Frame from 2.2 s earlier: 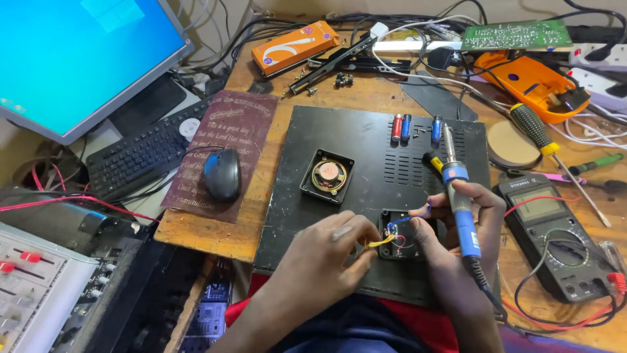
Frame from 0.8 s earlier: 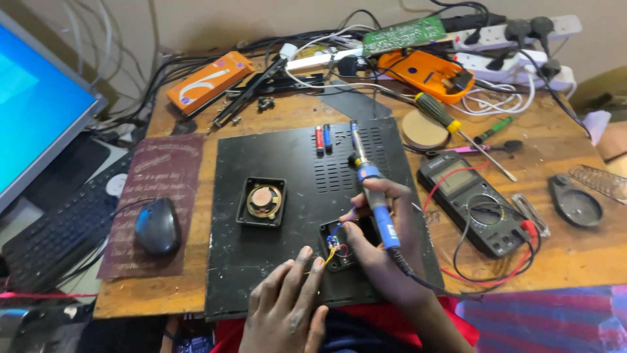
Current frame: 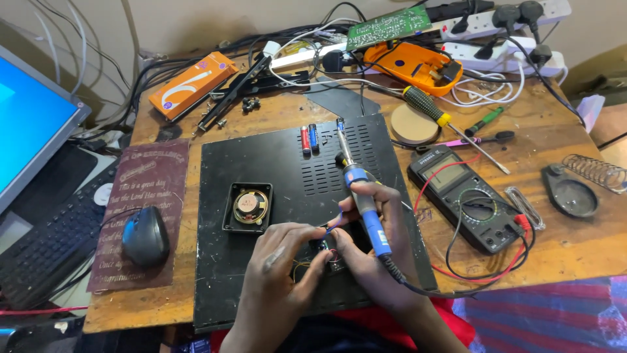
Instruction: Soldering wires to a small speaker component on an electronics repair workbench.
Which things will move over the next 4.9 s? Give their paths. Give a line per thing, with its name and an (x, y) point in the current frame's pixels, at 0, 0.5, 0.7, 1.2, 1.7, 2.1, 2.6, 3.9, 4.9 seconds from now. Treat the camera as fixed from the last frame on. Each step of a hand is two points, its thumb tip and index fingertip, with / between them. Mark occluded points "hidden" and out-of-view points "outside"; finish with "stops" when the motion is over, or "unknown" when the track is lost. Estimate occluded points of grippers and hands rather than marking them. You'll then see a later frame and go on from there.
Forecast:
blue and grey soldering iron: (363, 198) (413, 204) (476, 185) (486, 179) (486, 179) (491, 175) (437, 182) (408, 195) (377, 220)
short blue wire: (336, 221) (342, 248) stops
thin piece of solder wire: hidden hidden hidden hidden hidden hidden hidden (355, 256) (327, 298)
left hand: (328, 254)/(323, 236) (338, 254)/(327, 218) (351, 250)/(341, 210) (366, 257)/(364, 227) (360, 259)/(344, 197) (342, 186)/(336, 166) (294, 106)/(304, 101) (349, 262)/(340, 261) (315, 301)/(306, 300)
right hand: (334, 231)/(356, 191) (381, 233)/(414, 203) (431, 208)/(475, 181) (446, 208)/(479, 166) (447, 216)/(480, 167) (455, 198)/(487, 166) (419, 212)/(445, 186) (375, 243)/(416, 194) (367, 283)/(388, 221)

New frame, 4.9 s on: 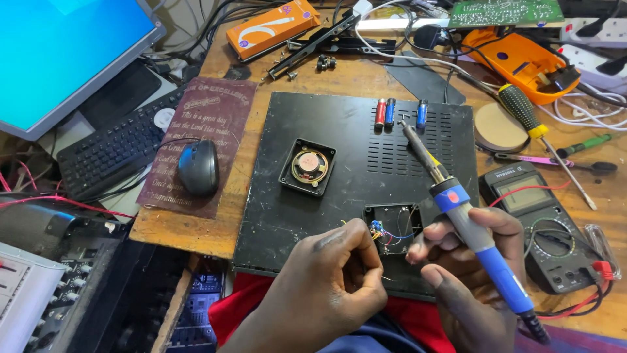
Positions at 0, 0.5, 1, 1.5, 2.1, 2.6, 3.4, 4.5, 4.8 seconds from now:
blue and grey soldering iron: (462, 216) (467, 217) (463, 218) (455, 213) (464, 229) (439, 237) (500, 221) (447, 220) (492, 228)
short blue wire: (398, 236) (398, 236) (398, 236) (398, 236) (398, 236) (398, 236) (398, 236) (366, 221) (362, 219)
thin piece of solder wire: (387, 278) (392, 285) (383, 283) (378, 280) (386, 257) (376, 266) hidden hidden hidden
left hand: (372, 278)/(366, 274) (372, 282)/(368, 279) (370, 276)/(376, 275) (363, 275)/(375, 275) (376, 269)/(363, 225) (375, 281)/(357, 239) (355, 215)/(360, 191) (358, 226)/(355, 225) (367, 225)/(367, 219)
right hand: (433, 276)/(474, 219) (431, 276)/(482, 223) (429, 277)/(478, 224) (421, 269)/(465, 215) (412, 270)/(479, 243) (394, 278)/(452, 250) (517, 247)/(530, 217) (436, 234)/(453, 213) (542, 249)/(522, 230)

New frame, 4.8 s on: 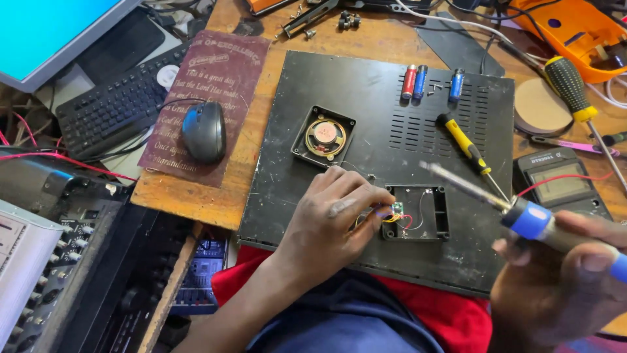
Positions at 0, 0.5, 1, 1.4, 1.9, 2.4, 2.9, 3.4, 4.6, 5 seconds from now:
blue and grey soldering iron: (534, 222) (504, 222) (505, 217) (502, 212) (500, 210) (516, 205) (529, 206) (531, 203) (508, 178) (486, 182)
short blue wire: (381, 200) (369, 194) (368, 193) (368, 192) (367, 191) (359, 198) (340, 202) (310, 191) (291, 192) (291, 192)
thin piece of solder wire: hidden (353, 168) (353, 168) (353, 168) (353, 168) (353, 168) (353, 168) hidden (421, 197) (403, 215)
left hand: (387, 208)/(388, 202) (381, 205)/(373, 204) (380, 204)/(372, 204) (381, 204)/(373, 204) (378, 204)/(371, 204) (375, 202)/(369, 199) (347, 205)/(345, 200) (318, 204)/(311, 169) (403, 188)/(400, 181) (397, 227)/(396, 189)
right hand: (602, 252)/(568, 226) (540, 225)/(531, 221) (541, 218)/(528, 217) (534, 212)/(526, 207) (532, 212)/(525, 206) (519, 194)/(555, 198) (581, 210)/(560, 207) (581, 208)/(562, 206) (469, 222)/(530, 171) (426, 223)/(499, 180)

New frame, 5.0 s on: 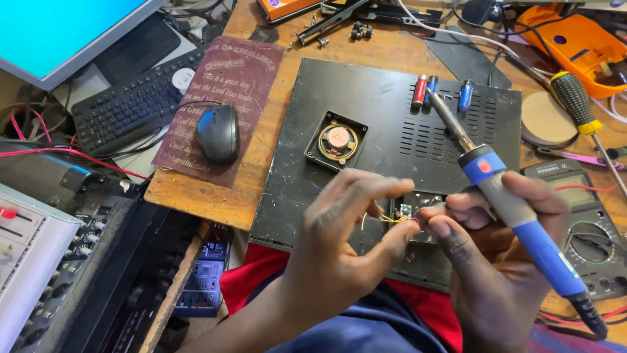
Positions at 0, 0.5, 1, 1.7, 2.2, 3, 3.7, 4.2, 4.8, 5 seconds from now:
blue and grey soldering iron: (497, 186) (490, 186) (488, 177) (472, 188) (527, 209) (484, 199) (470, 197) (507, 202) (520, 226) (509, 229)
thin piece of solder wire: (415, 216) (407, 218) (413, 203) (422, 217) (396, 207) (403, 214) (411, 222) (398, 216) hidden hidden
left hand: (412, 226)/(412, 189) (387, 214)/(388, 219) (373, 217)/(371, 223) (413, 230)/(415, 223) (390, 206)/(387, 208) (396, 221)/(406, 215) (403, 229)/(403, 218) (388, 213)/(387, 222) (388, 210)/(386, 216) (387, 208)/(386, 216)
right hand: (438, 224)/(509, 184) (437, 232)/(503, 182) (436, 209)/(497, 173) (425, 232)/(482, 187) (577, 225)/(558, 199) (436, 239)/(490, 208) (423, 231)/(479, 208) (538, 231)/(532, 198) (580, 231)/(547, 222) (565, 229)/(539, 230)

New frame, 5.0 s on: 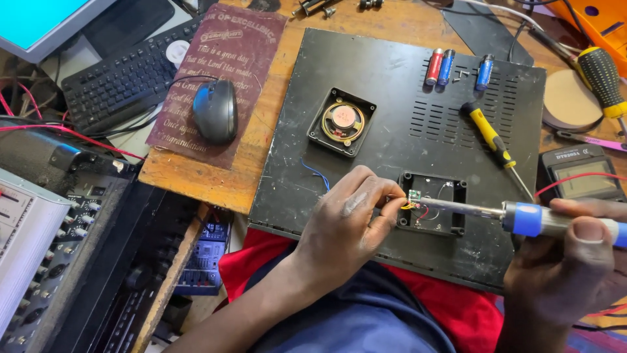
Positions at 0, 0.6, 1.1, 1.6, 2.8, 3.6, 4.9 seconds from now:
right hand: (591, 222)/(560, 221) (581, 218)/(555, 215) (584, 223)/(560, 225) (577, 221)/(554, 215) (579, 219)/(553, 213) (589, 219)/(561, 221) (576, 219)/(552, 215)

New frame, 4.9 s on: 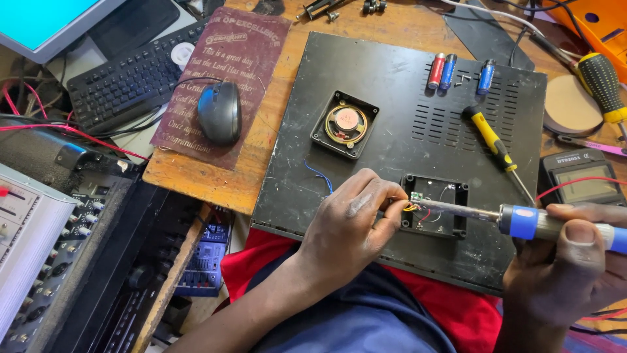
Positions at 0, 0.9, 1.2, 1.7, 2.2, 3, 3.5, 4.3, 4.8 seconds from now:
right hand: (579, 221)/(555, 218) (581, 225)/(557, 221) (584, 226)/(564, 225) (585, 225)/(561, 222) (583, 224)/(559, 220) (581, 222)/(555, 218) (596, 228)/(568, 228) (579, 221)/(557, 216) (582, 223)/(559, 218)

